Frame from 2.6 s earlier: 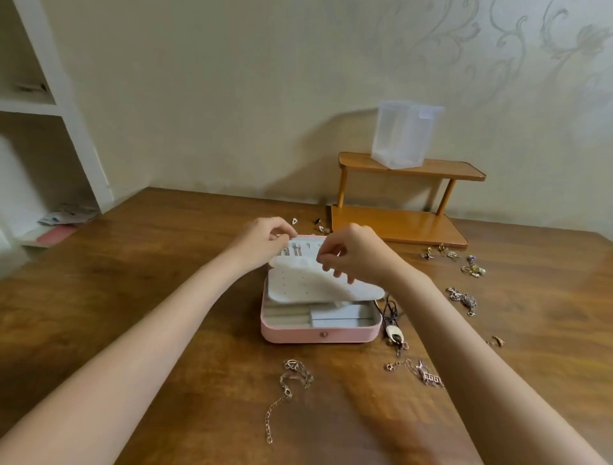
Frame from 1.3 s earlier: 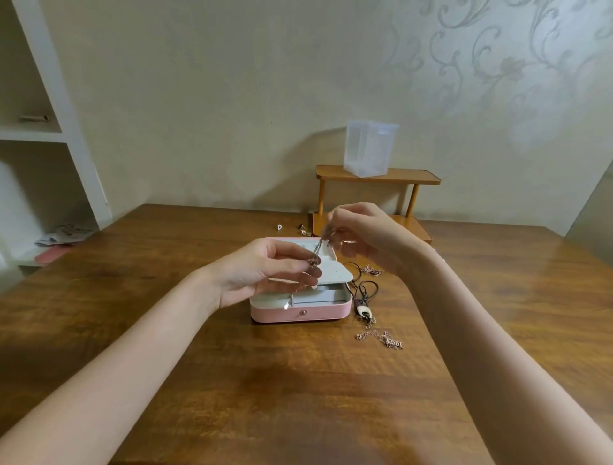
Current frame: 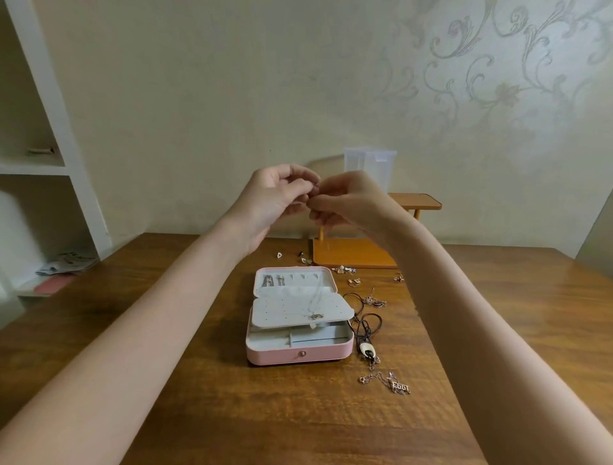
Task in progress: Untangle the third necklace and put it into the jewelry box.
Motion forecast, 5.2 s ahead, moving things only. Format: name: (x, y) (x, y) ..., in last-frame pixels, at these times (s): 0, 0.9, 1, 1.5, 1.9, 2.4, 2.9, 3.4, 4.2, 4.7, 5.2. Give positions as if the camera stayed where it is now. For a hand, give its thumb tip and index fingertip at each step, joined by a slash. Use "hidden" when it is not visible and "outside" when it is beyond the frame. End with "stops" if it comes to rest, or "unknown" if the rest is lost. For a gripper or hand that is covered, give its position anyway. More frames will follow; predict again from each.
pink jewelry box: (299, 321) (299, 315) (298, 310) (295, 302) stops
silver chain necklace: (316, 254) (294, 209) (289, 204) (291, 218) (292, 242) (290, 244) (295, 247) (291, 259) (300, 260) stops
left hand: (309, 186)/(319, 182) (262, 263)/(264, 253) (260, 258)/(270, 251) (268, 251)/(278, 236) (296, 244)/(288, 230) (298, 246)/(293, 241) (297, 242)/(296, 239) (293, 243)/(294, 237) (294, 249)/(294, 228) (293, 242)/(288, 237) (290, 252)/(290, 234)
right hand: (307, 202)/(302, 204) (306, 133)/(293, 150) (301, 134)/(290, 151) (294, 145)/(285, 164) (295, 181)/(287, 200) (298, 182)/(289, 199) (306, 208)/(310, 219) (314, 234)/(325, 249) (298, 269)/(310, 284) (286, 250)/(290, 261) (311, 234)/(314, 249)

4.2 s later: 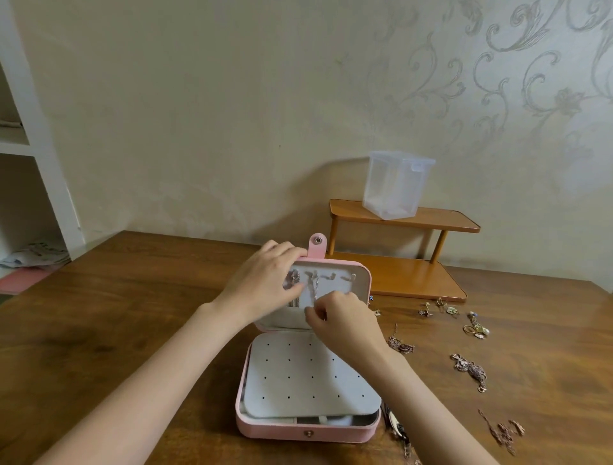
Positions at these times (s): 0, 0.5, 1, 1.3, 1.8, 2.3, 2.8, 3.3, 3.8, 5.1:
pink jewelry box: (308, 353) (307, 353) (308, 352) (308, 352) (309, 351) (299, 356) (265, 373) (292, 394) stops
silver chain necklace: (312, 288) (313, 288) (315, 287) (314, 285) (313, 287) (271, 313) (271, 313) (271, 313) (271, 313) hidden
black cord necklace with oval pendant: (394, 422) (394, 422) (394, 422) (394, 422) (394, 422) (394, 422) (394, 422) (431, 448) outside hidden
fine thin chain necklace: (409, 444) (409, 444) (409, 444) (409, 444) (409, 444) (409, 444) (409, 444) (409, 444) (409, 444) (404, 355)
left hand: (307, 276)/(308, 248) (308, 270)/(300, 259) (301, 278)/(303, 255) (305, 282)/(302, 257) (304, 264)/(303, 255) (289, 257)/(292, 249) (264, 289)/(263, 294) (359, 308)/(368, 308) (433, 298)/(451, 323) (428, 232)/(452, 233)
right hand: (311, 302)/(328, 327) (300, 281)/(303, 292) (332, 259)/(333, 278) (342, 278)/(342, 280) (321, 293)/(316, 286) (332, 287)/(321, 286) (369, 309)/(364, 313) (364, 365)/(364, 354) (435, 233)/(433, 230) (424, 289)/(419, 291)

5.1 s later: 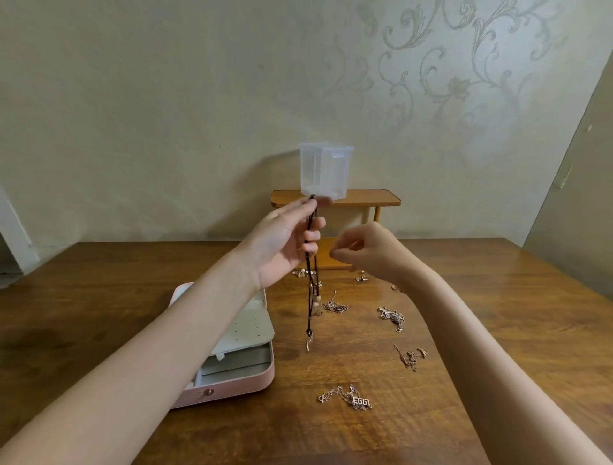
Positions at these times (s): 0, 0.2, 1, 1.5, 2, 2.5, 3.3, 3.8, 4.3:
black cord necklace with oval pendant: (312, 273) (297, 268) (278, 266) (276, 277) (260, 272) (272, 274) (265, 289) (268, 291) (261, 303)
fine thin chain necklace: (318, 305) (301, 295) (305, 240) (300, 222) (353, 252) (353, 196) (336, 228) (326, 236) (322, 238)
left hand: (319, 203)/(336, 202) (311, 191)/(328, 189) (277, 216)/(292, 215) (294, 207)/(312, 211) (298, 260)/(294, 290) (262, 299)/(254, 314) (322, 241)/(328, 247) (301, 231)/(302, 239) (299, 236)/(306, 240)
right hand: (330, 251)/(326, 253) (316, 295)/(307, 291) (314, 208)/(313, 205) (312, 201)/(303, 194) (375, 177)/(356, 170) (363, 150)/(353, 142) (339, 198)/(331, 198) (333, 221)/(327, 214) (335, 225)/(328, 217)

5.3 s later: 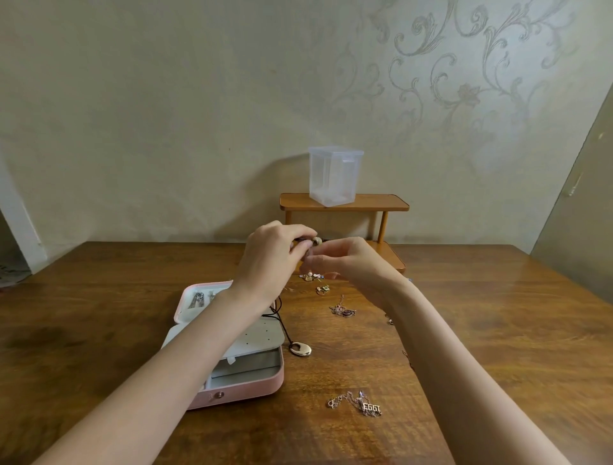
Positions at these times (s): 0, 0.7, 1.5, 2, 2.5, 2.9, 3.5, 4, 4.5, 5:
black cord necklace with oval pendant: (277, 307) (272, 305) (276, 313) (285, 303) (287, 301) (287, 295) (282, 281) (285, 216) (283, 226) (271, 224)
fine thin chain necklace: (311, 261) (315, 259) (311, 268) (317, 269) (319, 274) (321, 290) (328, 340) stops
left hand: (309, 236)/(317, 226) (297, 231)/(304, 229) (306, 231)/(305, 233) (310, 236)/(310, 235) (306, 241)/(310, 242) (297, 224)/(303, 223) (304, 195)/(307, 191) (202, 181)/(204, 181) (239, 196)/(247, 204) (263, 231)/(277, 253)
right hand: (306, 257)/(299, 260) (307, 240)/(303, 251) (309, 250)/(307, 254) (317, 243)/(315, 249) (320, 236)/(315, 243) (317, 260)/(314, 266) (305, 297)/(298, 278) (297, 217)/(292, 224) (279, 170)/(278, 172) (305, 180)/(306, 182)

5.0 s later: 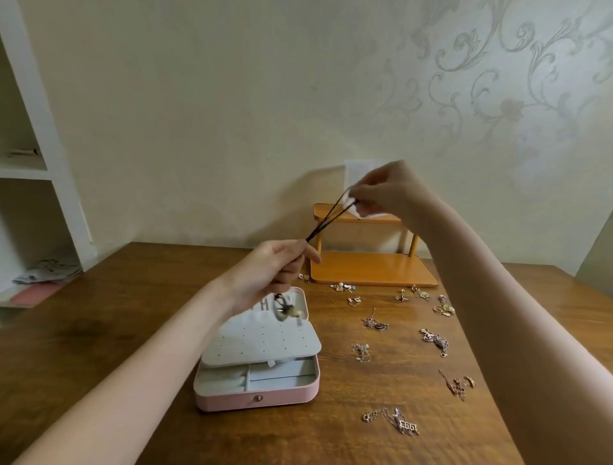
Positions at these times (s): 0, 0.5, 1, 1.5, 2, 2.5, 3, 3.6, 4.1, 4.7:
pink jewelry box: (260, 349) (260, 349) (260, 349) (262, 348) (257, 335) (259, 336) stops
black cord necklace with oval pendant: (314, 235) (271, 250) (287, 248) (277, 249) (268, 258) (284, 274) (281, 277) (284, 277) (280, 275) (279, 277)
left hand: (308, 242)/(321, 263) (283, 239)/(283, 264) (264, 259)/(271, 264) (229, 274)/(235, 279) (225, 254)/(233, 253) (285, 276)/(265, 258) (287, 272)/(268, 257) (295, 269)/(264, 265) (293, 261)/(268, 265) (292, 271)/(267, 261)
right hand: (349, 194)/(348, 195) (277, 267)/(281, 273) (283, 222)/(284, 233) (279, 221)/(280, 231) (268, 230)/(270, 240) (284, 251)/(292, 258) (285, 253)/(286, 260) (288, 248)/(295, 254) (283, 250)/(295, 257) (282, 247)/(293, 254)

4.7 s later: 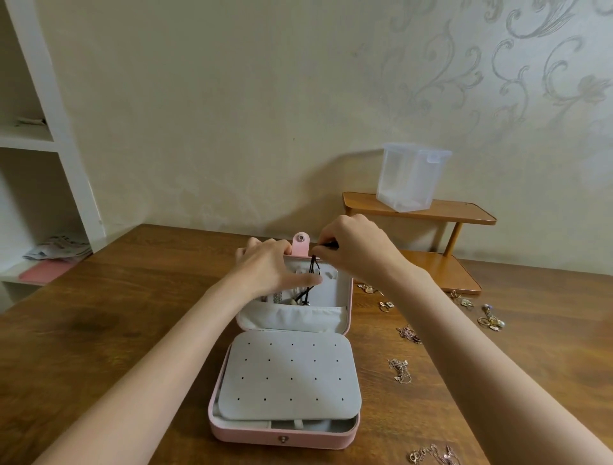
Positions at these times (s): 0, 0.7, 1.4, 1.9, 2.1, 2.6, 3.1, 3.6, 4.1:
pink jewelry box: (288, 355) (288, 356) (289, 355) (289, 359) (291, 363) (286, 370) (282, 373) (284, 374) (286, 364)
black cord necklace with oval pendant: (309, 278) (304, 282) (302, 285) (307, 292) (305, 291) (309, 295) (314, 299) (311, 298) (305, 297)
left hand: (324, 272)/(293, 257) (316, 260)/(292, 251) (318, 261)/(291, 246) (317, 272)/(292, 249) (316, 285)/(285, 252) (302, 276)/(288, 266) (332, 273)/(304, 259) (328, 271)/(302, 257) (323, 269)/(291, 251)
right hand: (314, 243)/(326, 252) (318, 255)/(325, 266) (331, 255)/(336, 269) (329, 292)/(322, 291) (325, 301)/(310, 286) (317, 304)/(310, 299) (335, 266)/(340, 283) (347, 274)/(337, 280) (336, 330)/(327, 303)

